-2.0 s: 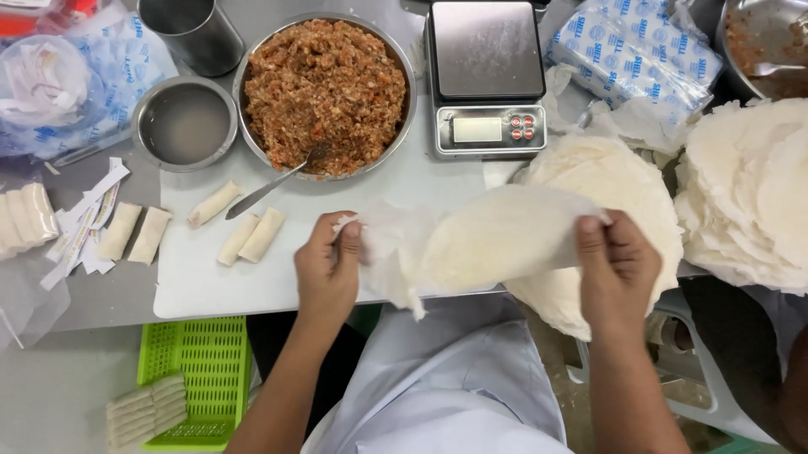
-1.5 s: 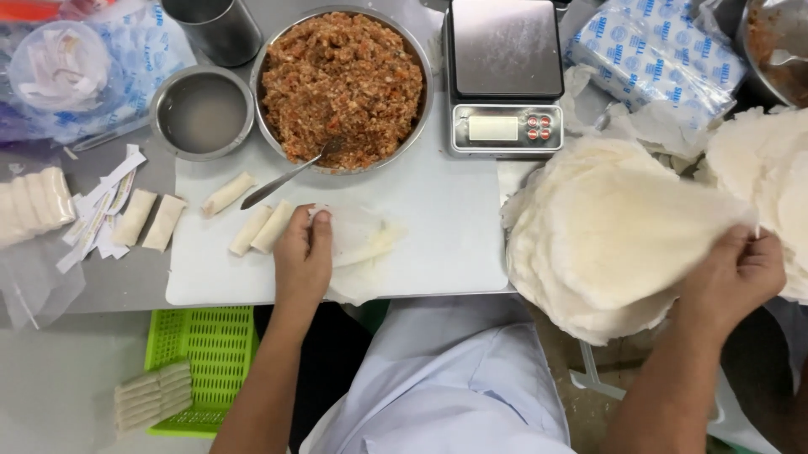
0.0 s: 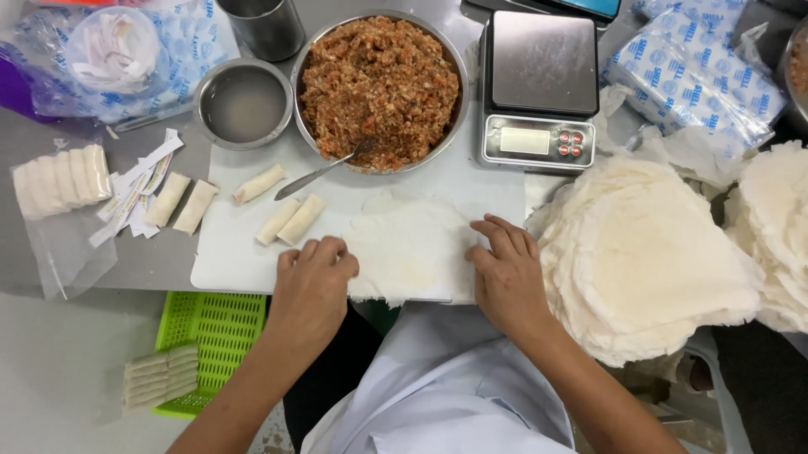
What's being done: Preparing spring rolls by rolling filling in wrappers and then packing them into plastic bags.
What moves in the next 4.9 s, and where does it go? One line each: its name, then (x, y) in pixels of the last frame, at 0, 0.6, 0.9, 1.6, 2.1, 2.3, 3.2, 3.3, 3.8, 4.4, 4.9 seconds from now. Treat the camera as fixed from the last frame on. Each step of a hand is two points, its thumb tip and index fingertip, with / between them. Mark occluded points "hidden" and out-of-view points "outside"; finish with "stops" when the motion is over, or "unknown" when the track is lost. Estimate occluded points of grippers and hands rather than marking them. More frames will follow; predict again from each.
thin wrapper made into a spring roll: (407, 247) (394, 238) (394, 238) (394, 238) (394, 238) (394, 238) (405, 241) (403, 243) (403, 231) (385, 226) (412, 228)
metal fork: (322, 172) (317, 122) (328, 129) (388, 268) (370, 268) (387, 273) (313, 172) stops
left hand: (339, 268)/(349, 273) (290, 138)/(297, 140) (298, 137)/(303, 148) (347, 273)/(372, 269) (327, 286)/(349, 279) (344, 285)/(369, 278) (390, 295)/(388, 301) (389, 293)/(390, 295) (384, 242)/(390, 228) (351, 249)/(348, 244) (383, 261)/(403, 245)
right hand: (482, 254)/(468, 262) (372, 275)/(385, 217) (372, 276)/(384, 216) (439, 285)/(452, 245) (418, 287)/(431, 245) (416, 289)/(430, 245) (453, 284)/(450, 286) (450, 281)/(449, 282) (434, 241)/(420, 230) (405, 246)/(384, 240) (479, 250)/(469, 245)

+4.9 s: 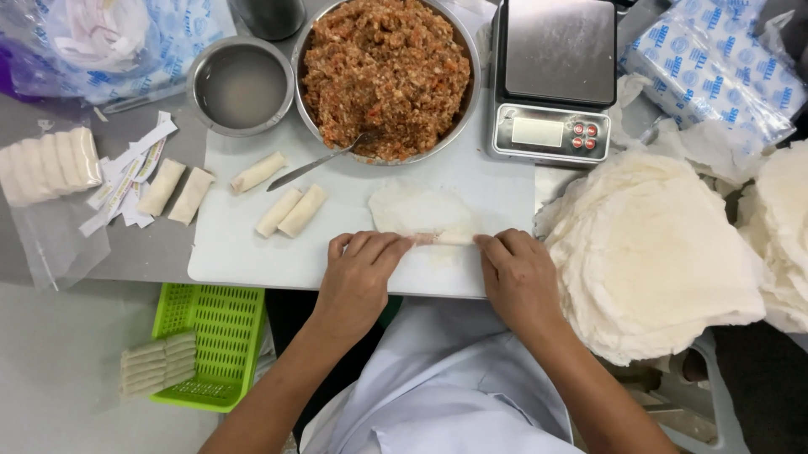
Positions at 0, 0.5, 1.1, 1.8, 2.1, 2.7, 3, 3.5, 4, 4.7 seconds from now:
thin wrapper made into a spring roll: (423, 224) (400, 221) (400, 223) (427, 250) (430, 245) (433, 244) (435, 247) (431, 239) (430, 253) (426, 249)
left hand: (389, 256)/(410, 239) (376, 252)/(395, 247) (366, 220)/(381, 212) (204, 140)/(235, 109) (186, 131)/(221, 107) (377, 240)/(411, 213) (395, 238)/(434, 215) (408, 224)/(441, 202) (386, 245)/(400, 232) (423, 273)/(426, 258)
right hand: (488, 245)/(478, 240) (410, 258)/(406, 253) (402, 258)/(393, 245) (421, 293)/(415, 273) (422, 292)/(415, 269) (417, 295)/(412, 273) (416, 296)/(411, 273) (423, 284)/(415, 268) (476, 277)/(471, 271) (443, 271)/(439, 256)

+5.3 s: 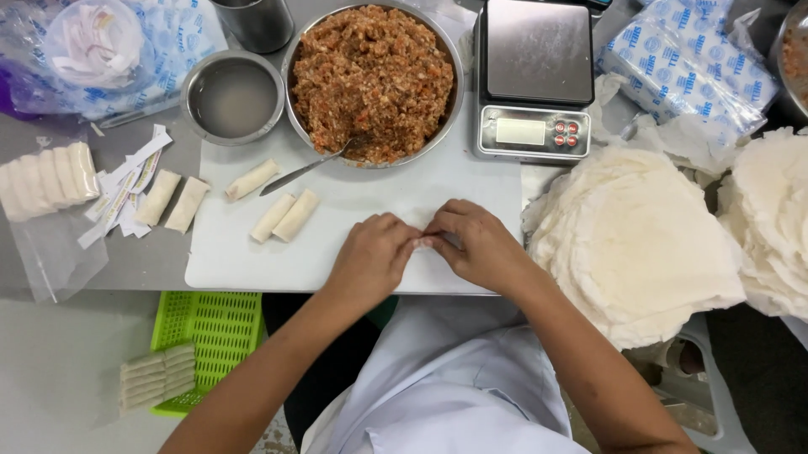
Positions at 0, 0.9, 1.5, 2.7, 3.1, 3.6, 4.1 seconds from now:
thin wrapper made into a spring roll: (422, 241) (415, 224) (412, 207) (424, 239) (342, 228) (316, 229) (316, 229)
left hand: (416, 243)/(417, 239) (405, 232)/(409, 218) (403, 218)/(406, 201) (414, 246)/(418, 233) (339, 236)/(330, 230) (180, 136)/(184, 120) (186, 44)/(216, 48)
right hand: (428, 238)/(428, 237) (432, 227)/(429, 223) (425, 215)/(419, 205) (431, 240)/(428, 229) (441, 247)/(432, 235) (426, 254)/(420, 237) (424, 257)/(421, 243)

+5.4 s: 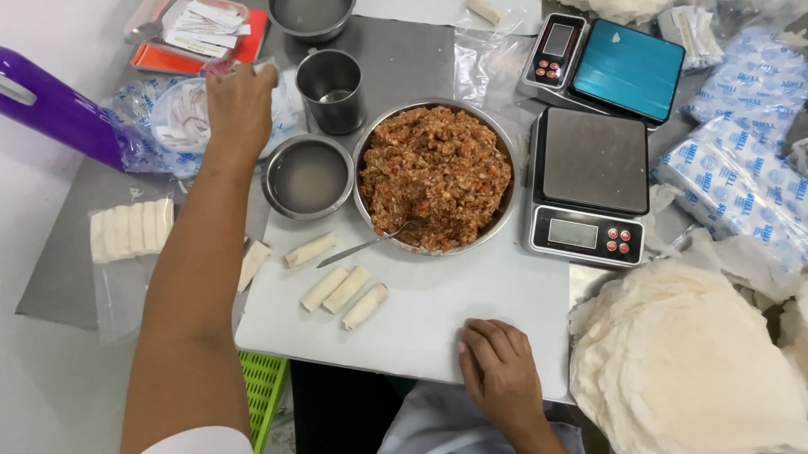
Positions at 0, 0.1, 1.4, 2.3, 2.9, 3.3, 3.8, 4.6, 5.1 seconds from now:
clear plastic bag: (259, 73) (259, 74) (216, 131) (455, 420) (517, 333) (515, 318) stops
spring roll: (311, 250) (311, 250) (311, 250) (311, 250) (311, 250) (313, 247) (386, 369) (416, 325) (427, 329)
spring roll: (346, 289) (346, 289) (346, 289) (346, 289) (346, 289) (346, 289) (346, 289) (361, 318) (406, 329)
left hand: (250, 103)/(267, 89) (258, 104)/(275, 95) (119, 98)/(132, 86) (367, 370)/(350, 333) (314, 314)/(319, 303) (307, 261)/(305, 238) (372, 382)/(378, 365) (346, 327)/(343, 296) (405, 346)/(394, 311)
right hand: (462, 346)/(463, 333) (462, 346)/(462, 333) (459, 348)/(462, 334) (524, 391)/(539, 408) (451, 364)/(461, 335) (416, 398)/(410, 379) (371, 380)/(373, 347) (428, 328)/(425, 315) (432, 334)/(433, 310)

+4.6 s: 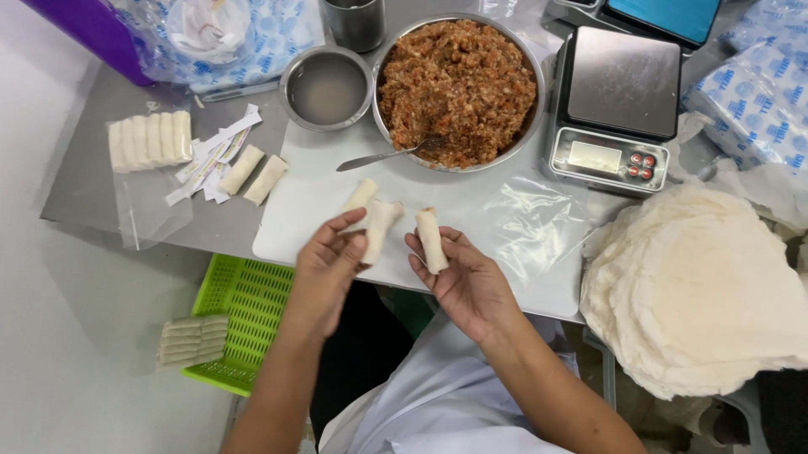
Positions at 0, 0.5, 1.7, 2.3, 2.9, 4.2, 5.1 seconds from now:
spring roll: (431, 241) (441, 244) (437, 262) (446, 248) (456, 247) (455, 260) (477, 265)
spring roll: (360, 198) (360, 198) (360, 198) (428, 238) (443, 243) (437, 259) (467, 262)
spring roll: (376, 232) (422, 236) (422, 213) stops
spring roll: (241, 169) (241, 169) (241, 169) (241, 169) (241, 169) (356, 221) (453, 258)
left hand: (362, 236)/(359, 211) (420, 252)/(411, 220) (388, 242)/(398, 233) (422, 252)/(414, 216) (452, 265)/(441, 225) (357, 237)/(341, 211) (442, 283)/(445, 247)
right hand: (442, 243)/(440, 232) (447, 246)/(448, 227) (439, 253)/(429, 244) (451, 251)/(445, 233) (451, 251)/(459, 236) (442, 256)/(431, 238) (451, 265)/(449, 242)

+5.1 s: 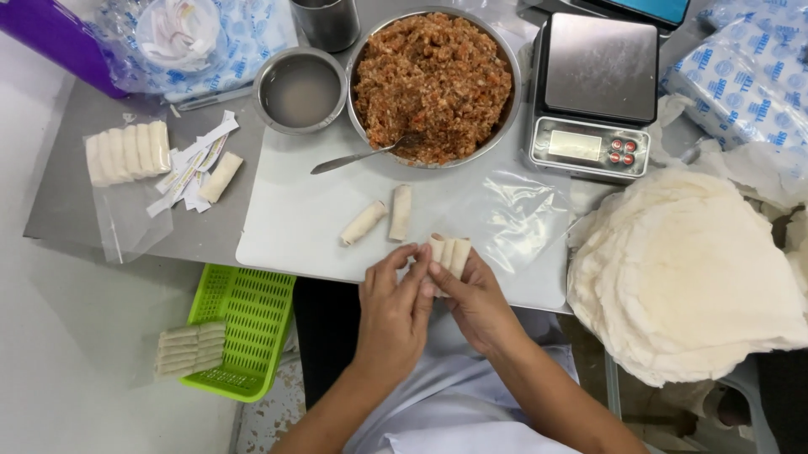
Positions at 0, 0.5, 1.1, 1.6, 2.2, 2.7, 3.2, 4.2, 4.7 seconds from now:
thin wrapper made into a spring roll: (362, 223) (365, 223) (402, 256) (414, 249) (416, 272) (424, 263) (450, 265) (503, 252) (470, 245)
spring roll: (460, 260) (456, 258) (450, 257) (454, 254) (463, 266) (469, 260) (491, 264) (534, 268) (504, 273)
spring roll: (447, 257) (442, 258) (435, 258) (440, 253) (449, 269) (455, 261) (478, 264) (520, 263) (490, 260)
spring roll: (433, 253) (424, 261) (419, 258) (425, 252) (431, 274) (439, 263) (469, 266) (527, 263) (494, 256)
spring roll: (221, 177) (221, 177) (221, 177) (221, 177) (226, 176) (401, 262) (453, 260) (590, 250) (527, 240)
left hand: (422, 280)/(424, 243) (363, 235)/(356, 208) (399, 261)/(393, 232) (411, 280)/(404, 233) (234, 187)/(223, 175) (399, 264)/(394, 237) (430, 269)/(424, 239) (500, 290)/(468, 214) (477, 277)/(439, 202)
right hand: (432, 260)/(431, 237) (425, 256)/(428, 239) (413, 254)/(421, 230) (417, 263)/(428, 231) (424, 269)/(433, 244) (424, 262)/(438, 233) (442, 265)/(458, 240) (530, 265)/(509, 220) (513, 259)/(485, 220)

